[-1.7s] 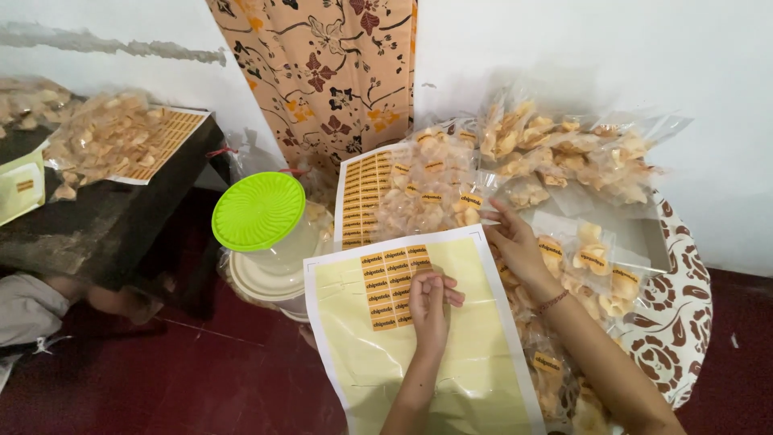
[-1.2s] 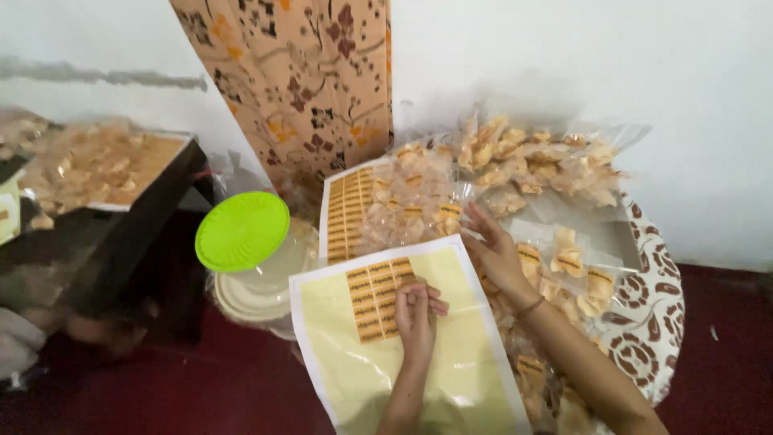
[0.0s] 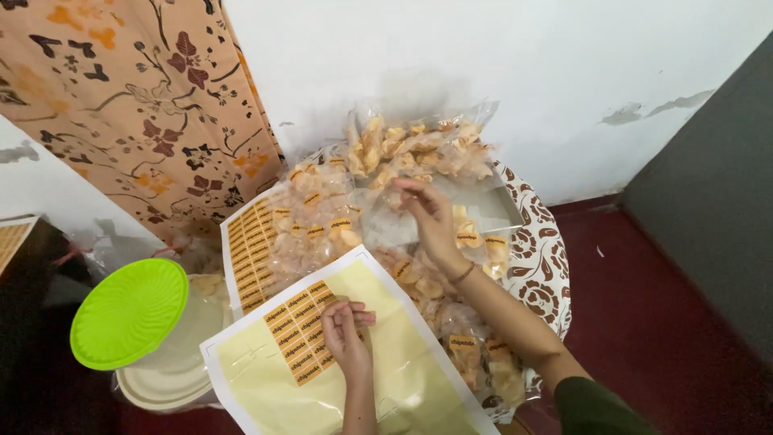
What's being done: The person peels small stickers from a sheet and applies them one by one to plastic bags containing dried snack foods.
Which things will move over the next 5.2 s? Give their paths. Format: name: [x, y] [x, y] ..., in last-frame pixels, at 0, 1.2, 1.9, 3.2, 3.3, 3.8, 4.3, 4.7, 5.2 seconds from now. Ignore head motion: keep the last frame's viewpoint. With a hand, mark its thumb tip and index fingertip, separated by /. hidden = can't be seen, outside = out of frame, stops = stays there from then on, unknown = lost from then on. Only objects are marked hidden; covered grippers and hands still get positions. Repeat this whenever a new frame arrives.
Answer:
small clear bag of chips: [396, 197] [396, 197] [392, 196] [390, 209] [380, 219] [335, 307] [263, 373] [328, 351] [311, 351]
left hand: [345, 310]/[349, 305] [349, 309]/[351, 301] [347, 308]/[351, 305] [348, 310]/[352, 304] [349, 311]/[353, 305] [343, 321]/[347, 311] [330, 327]/[348, 311] [336, 347]/[349, 311] [350, 333]/[323, 336]
right hand: [404, 198]/[394, 187] [412, 201]/[413, 196] [397, 207]/[398, 186] [399, 188]/[404, 186] [399, 189]/[401, 183] [369, 256]/[359, 252] [362, 295]/[347, 298] [333, 292]/[320, 289] [340, 277]/[326, 266]

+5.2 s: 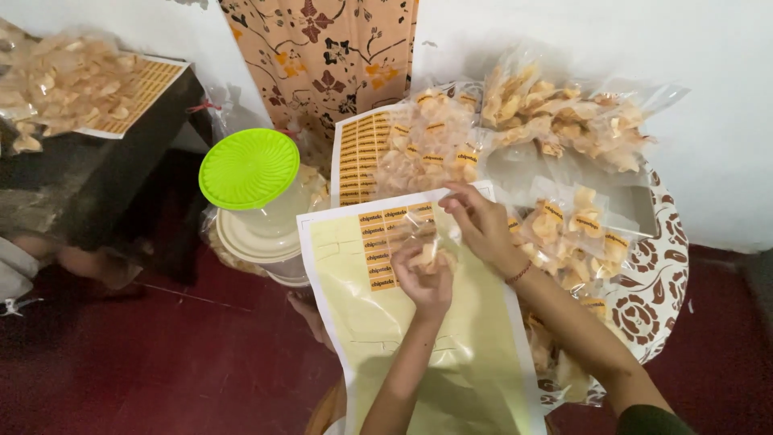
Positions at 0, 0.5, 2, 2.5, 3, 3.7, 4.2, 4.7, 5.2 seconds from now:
small clear bag of chips: [425, 251] [376, 288] [421, 310] [422, 311] [423, 307] [419, 308] stops
heap of labeled chip bags: [562, 260] [562, 260] [560, 259] [556, 255] [554, 248] [555, 245] [555, 245] [555, 253] [555, 246]
left hand: [442, 257]/[417, 249] [387, 282]/[375, 278] [435, 312]/[429, 305] [436, 311]/[431, 304] [437, 308]/[431, 303] [436, 311]/[430, 299] [431, 307]/[424, 302] stops
right hand: [455, 202]/[444, 187] [437, 214]/[429, 209] [542, 321]/[553, 288] [548, 272]/[559, 244] [546, 244]/[558, 228] [428, 271]/[423, 260] [470, 259]/[460, 246] [547, 316]/[564, 285] [556, 271]/[566, 237]

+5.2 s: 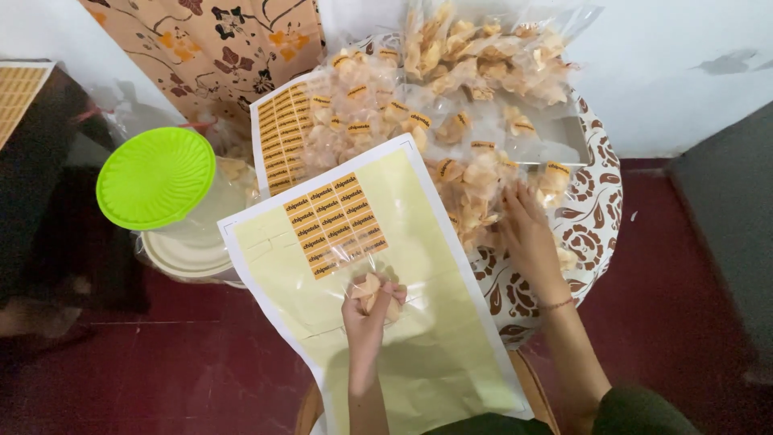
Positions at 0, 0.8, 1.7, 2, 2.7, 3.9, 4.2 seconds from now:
yellow sticker sheet: [372, 296] [372, 296] [368, 298] [372, 301] [383, 283] stops
small clear bag of chips: [372, 288] [373, 288] [367, 290] [366, 289] [350, 257] [364, 256] [362, 257]
left hand: [388, 284]/[379, 283] [387, 284]/[377, 281] [384, 289]/[377, 282] [384, 288]/[378, 280] [366, 258]/[350, 236] [385, 259]/[371, 249] [387, 259]/[372, 247]
right hand: [502, 221]/[506, 185] [506, 211]/[513, 178] [401, 214]/[427, 150] [390, 241]/[400, 219] [402, 223]/[405, 198] [403, 218]/[398, 209] [404, 221]/[398, 211]

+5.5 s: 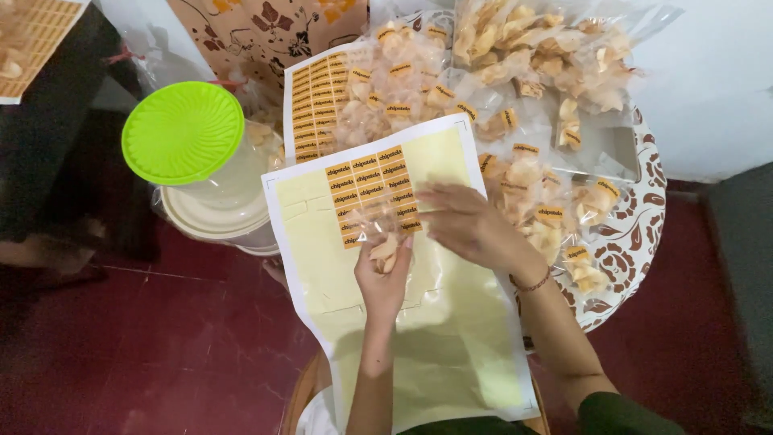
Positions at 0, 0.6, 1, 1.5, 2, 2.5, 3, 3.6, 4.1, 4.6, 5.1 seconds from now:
yellow sticker sheet: [402, 275] [400, 275] [403, 279] [404, 286] [409, 294] [407, 299] [405, 301] [406, 297] stops
small clear bag of chips: [379, 242] [355, 250] [335, 266] [310, 274] [320, 280] [306, 289] [302, 294] [296, 292] [295, 286] [303, 286] [302, 287]
left hand: [413, 244]/[400, 235] [384, 239]/[371, 234] [359, 255]/[350, 252] [337, 270]/[328, 264] [369, 281]/[319, 261] [340, 285]/[321, 289] [331, 281]/[310, 282] [333, 283]/[319, 287] [333, 283]/[320, 287] [338, 281]/[329, 284] [339, 282]/[330, 285]
right hand: [432, 231]/[419, 215] [417, 243]/[407, 208] [414, 242]/[405, 210] [410, 249]/[398, 220] [399, 268]/[392, 241] [393, 278]/[383, 252] [356, 288]/[339, 273] [347, 286]/[338, 269] [339, 288]/[336, 271] stops

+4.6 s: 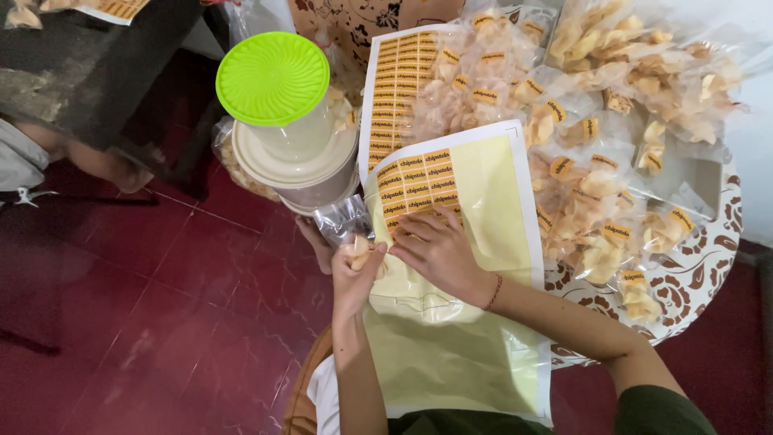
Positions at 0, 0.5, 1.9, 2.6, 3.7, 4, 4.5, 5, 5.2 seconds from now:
small clear bag of chips: [353, 243] [352, 243] [352, 254] [358, 250] [350, 248] [349, 247] [375, 250] [410, 249] [411, 251]
small orange label sticker: hidden hidden [398, 226] [400, 224] [397, 228] [399, 231] [406, 234] [410, 244] [410, 241]
left hand: [386, 246]/[376, 247] [387, 247]/[378, 247] [378, 252]/[367, 244] [389, 246]/[375, 237] [391, 240]/[376, 244] [390, 241]/[375, 242] [372, 236]/[387, 240] [386, 238]/[391, 210] [377, 240]/[397, 216]
right hand: [389, 249]/[393, 238] [390, 249]/[393, 239] [401, 240]/[400, 240] [405, 236]/[403, 236] [411, 244]/[399, 233] [409, 232]/[403, 219] [418, 229]/[415, 230] [419, 234]/[418, 238] [419, 231]/[421, 241]

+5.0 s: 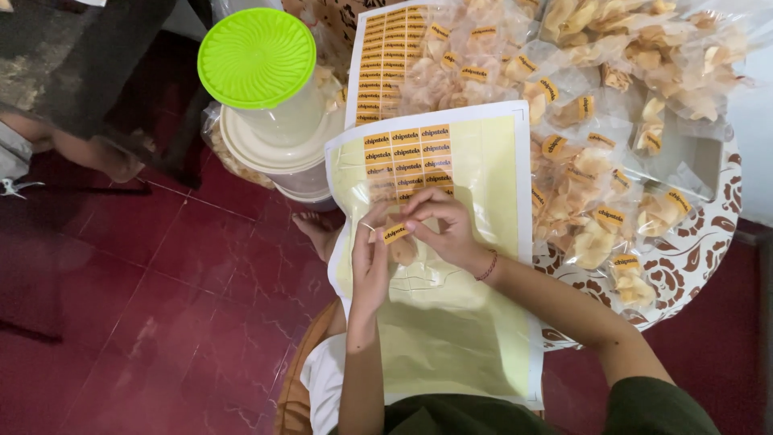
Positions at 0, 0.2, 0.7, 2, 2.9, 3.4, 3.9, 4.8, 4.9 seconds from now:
left hand: [371, 227]/[377, 198] [361, 230]/[383, 203] [364, 232]/[387, 205] [393, 228]/[393, 202] [393, 223]/[405, 214] [390, 224]/[404, 209] [386, 230]/[380, 219] [385, 226]/[393, 227] [386, 226]/[396, 229]
right hand: [405, 222]/[404, 226] [406, 219]/[408, 229] [407, 219]/[413, 232] [405, 217]/[409, 226] [402, 223]/[404, 219] [405, 218]/[409, 216] [413, 207]/[407, 210] [401, 229]/[403, 217] [402, 226]/[403, 219]

